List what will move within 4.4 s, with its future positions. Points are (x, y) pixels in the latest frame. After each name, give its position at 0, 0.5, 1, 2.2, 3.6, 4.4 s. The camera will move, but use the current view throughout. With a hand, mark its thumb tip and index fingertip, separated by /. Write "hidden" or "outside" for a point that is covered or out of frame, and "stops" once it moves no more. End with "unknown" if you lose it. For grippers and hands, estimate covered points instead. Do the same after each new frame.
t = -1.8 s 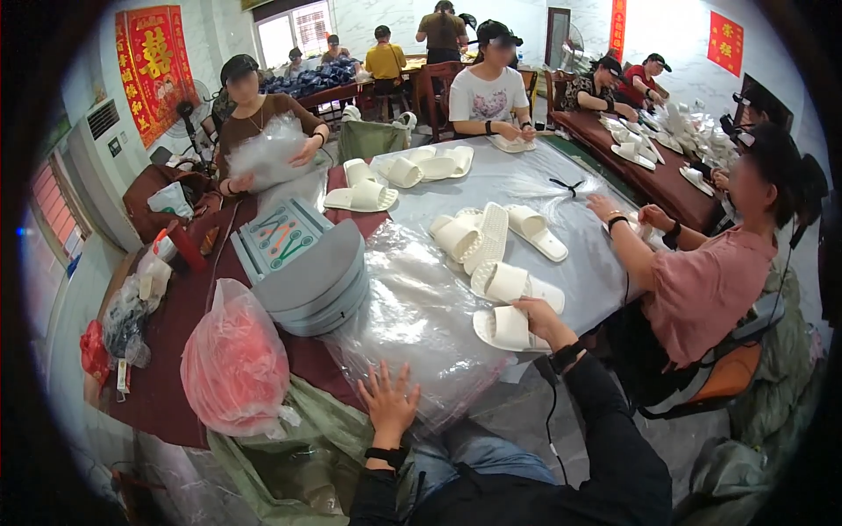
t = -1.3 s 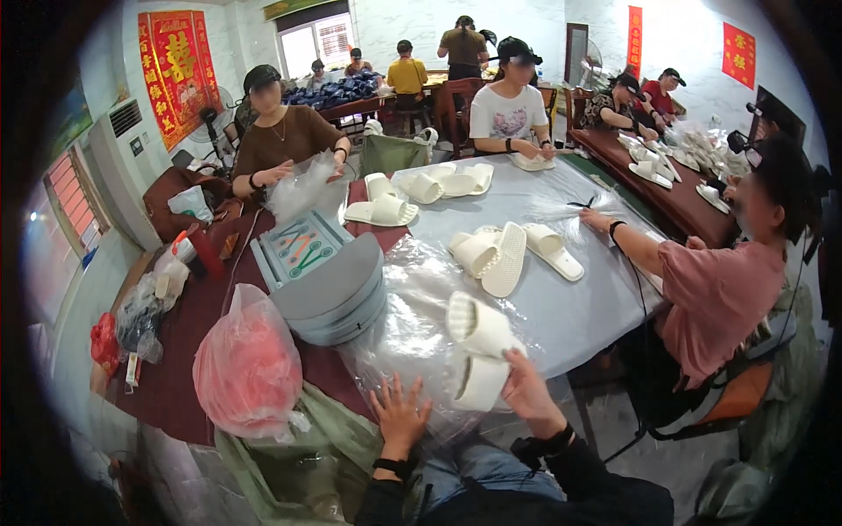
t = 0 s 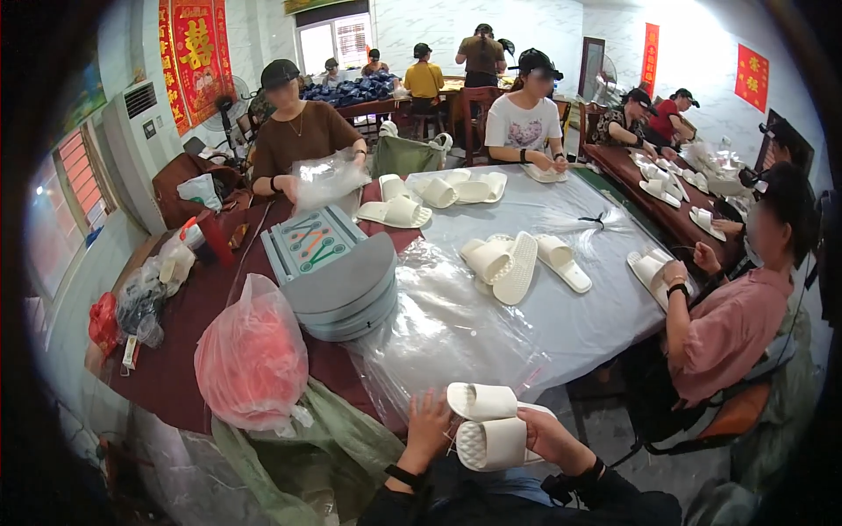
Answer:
pair of white slippers: (495, 423) (489, 428) (485, 445) (478, 422) (456, 453) (490, 416)
left hand: (457, 420)/(457, 403) (453, 419)/(447, 395) (432, 406)/(415, 380) (438, 409)/(432, 388) (408, 400)/(401, 386) (437, 408)/(430, 387)
right hand: (520, 412)/(502, 409) (515, 418)/(500, 416) (508, 427)/(493, 428) (494, 412)/(480, 405) (482, 438)/(468, 438) (492, 410)/(486, 398)

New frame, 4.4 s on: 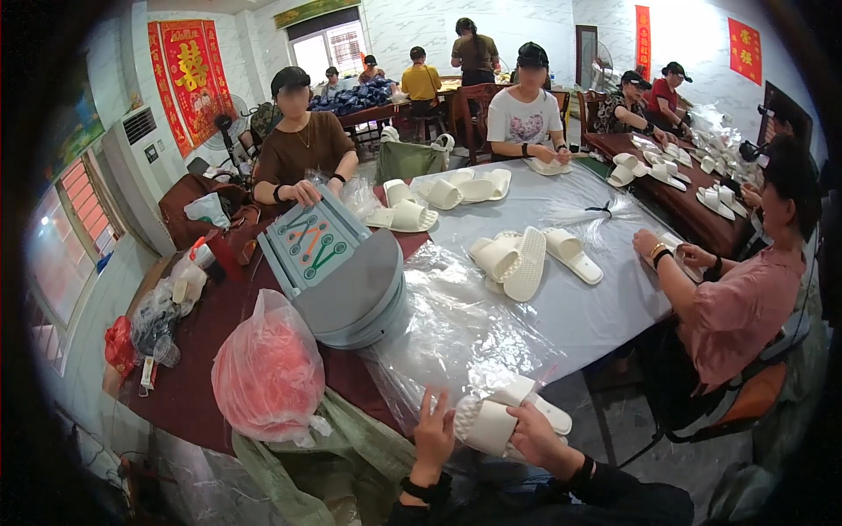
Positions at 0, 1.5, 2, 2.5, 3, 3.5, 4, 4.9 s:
pair of white slippers: (508, 416) (499, 368) (474, 375) (468, 370) (469, 365) (464, 359) (464, 353) (459, 354)
left hand: (454, 410)/(446, 390) (448, 403)/(443, 381) (442, 399)/(428, 380) (446, 404)/(428, 383) (442, 402)/(428, 383) stops
right hand: (509, 409)/(503, 397) (504, 381)/(507, 361) (474, 370)/(463, 360) (465, 381)/(473, 353) (466, 426)/(455, 402) (449, 403)/(442, 382) (465, 402)/(456, 376) (489, 408)/(472, 376)

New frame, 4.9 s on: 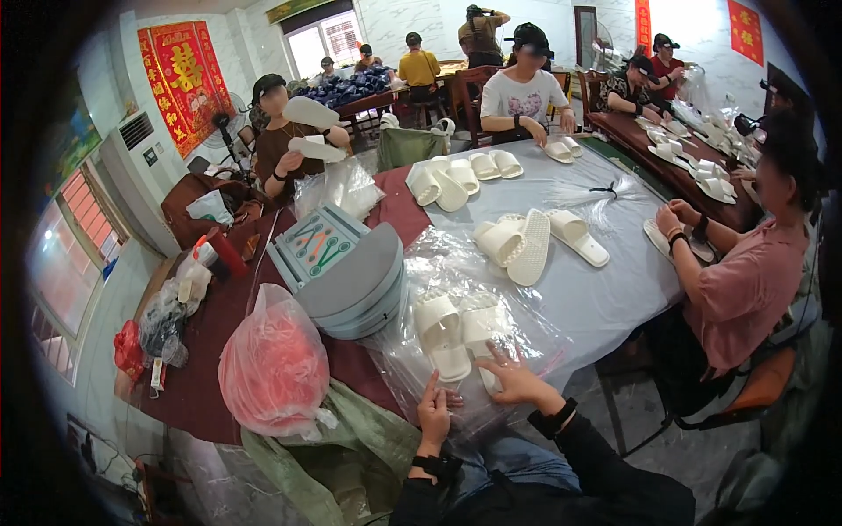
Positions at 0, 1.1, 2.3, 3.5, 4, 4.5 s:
pair of white slippers: (464, 341) (466, 325) (463, 314) stops
right hand: (495, 395)/(478, 363) (478, 373)/(475, 359) (461, 360)/(465, 352) (507, 351)/(511, 340) (500, 360)/(503, 350) (499, 370)/(502, 357)

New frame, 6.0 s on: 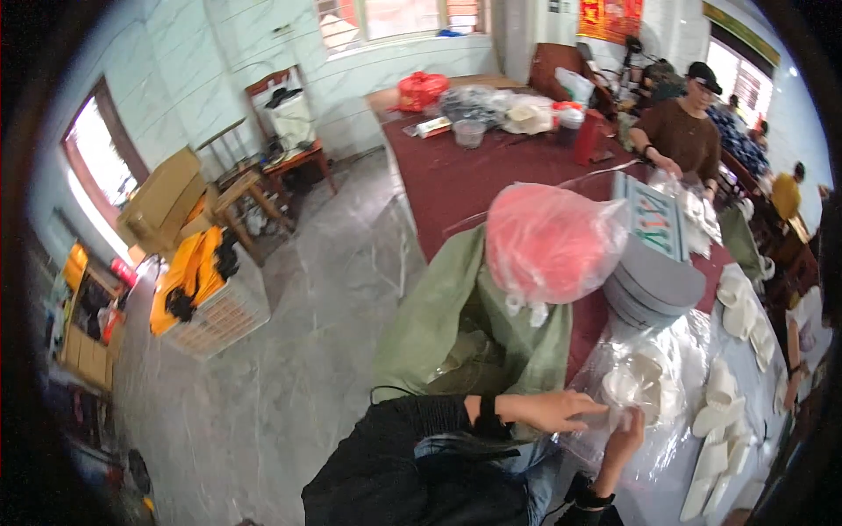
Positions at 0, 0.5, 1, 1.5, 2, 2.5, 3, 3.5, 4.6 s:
pair of white slippers: (645, 384) (598, 368) hidden hidden hidden hidden hidden hidden hidden
clear plastic bag: (638, 398) (606, 383) hidden hidden hidden hidden hidden hidden hidden
green woven sack: (471, 335) (477, 356) (468, 343) (572, 364) stops
pair of white slippers: (717, 467) (717, 467) (717, 467) (717, 467) (699, 481) (708, 468) (703, 411) (657, 402) (650, 400)
left hand: (582, 428)/(603, 404) (445, 405)/(440, 387) (423, 410)/(414, 406) (581, 401)/(591, 394) (595, 403)/(607, 392) (597, 403)/(607, 392) unknown
right hand: (627, 421)/(632, 409) (651, 435)/(654, 407) (518, 377)/(539, 353) (645, 399)/(657, 395) (701, 453)/(698, 469) (715, 451)/(709, 447) (684, 410)/(699, 402) (627, 387)/(637, 386) (643, 382)/(644, 377)

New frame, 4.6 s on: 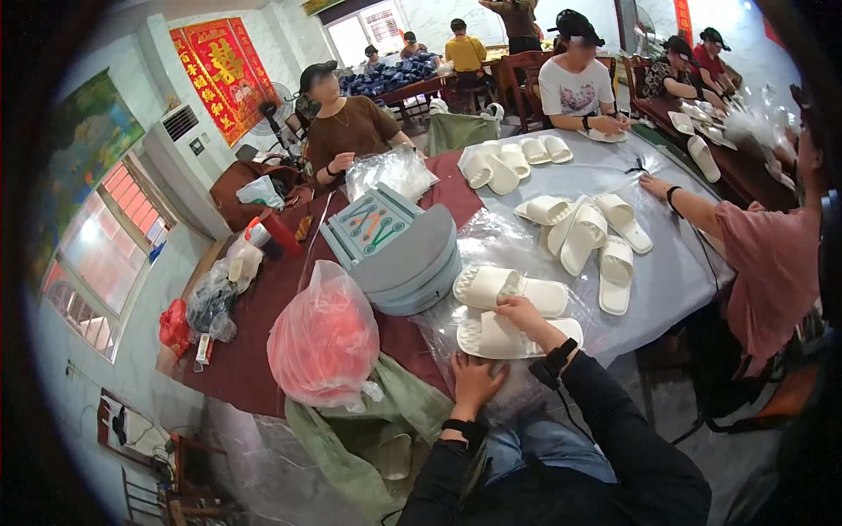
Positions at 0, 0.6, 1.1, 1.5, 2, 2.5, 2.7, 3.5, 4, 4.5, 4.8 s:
pair of white slippers: (513, 313) (513, 345) (549, 383) (581, 409) (600, 413) (601, 381) (612, 360) (616, 248) stops
left hand: (508, 369)/(495, 349) (490, 380)/(482, 354) (494, 369)/(485, 347) (514, 378)/(517, 360) (507, 357)/(509, 352) (489, 355)/(496, 354) (485, 357)/(490, 359) (513, 373)/(508, 347) (475, 341)/(464, 320) (491, 343)/(477, 320) (518, 350)/(511, 329)
right hand: (494, 312)/(493, 306) (491, 338)/(490, 334) (543, 367)/(540, 374) (596, 387)/(589, 390) (617, 389)/(608, 390) (625, 369)/(616, 368) (642, 344)/(629, 341) (548, 298)/(537, 276) (522, 325)/(516, 293) (536, 304)/(539, 278) (599, 238)/(606, 229)

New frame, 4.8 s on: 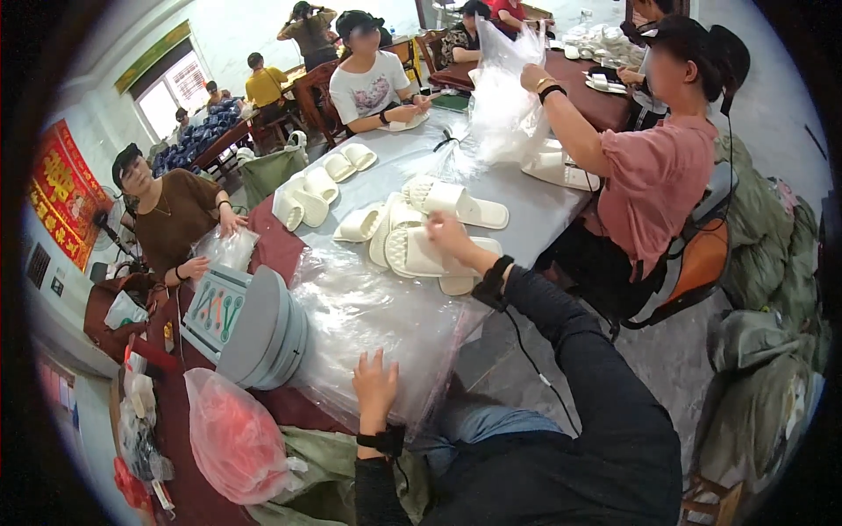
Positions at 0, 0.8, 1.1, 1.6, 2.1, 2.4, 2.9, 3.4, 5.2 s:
bundle of clear plastic bags: (508, 103) (508, 103) (377, 304) (382, 306) (333, 328) (333, 333) (344, 322) (348, 308) (322, 312)
left hand: (395, 366)/(379, 350) (294, 333)/(303, 314) (296, 327)/(316, 310) (331, 332)/(355, 317) (315, 352)/(323, 337) (306, 365)/(319, 345) (336, 361)/(333, 351) (330, 353)/(342, 341) (369, 373)/(369, 368)
right hand: (424, 228)/(429, 216) (442, 166)/(456, 112) (426, 305)/(394, 272) (428, 319)/(385, 294) (370, 293)/(342, 287) (350, 371)/(332, 316) (352, 320)/(322, 309) (355, 351)/(327, 313) (268, 278)/(259, 249)

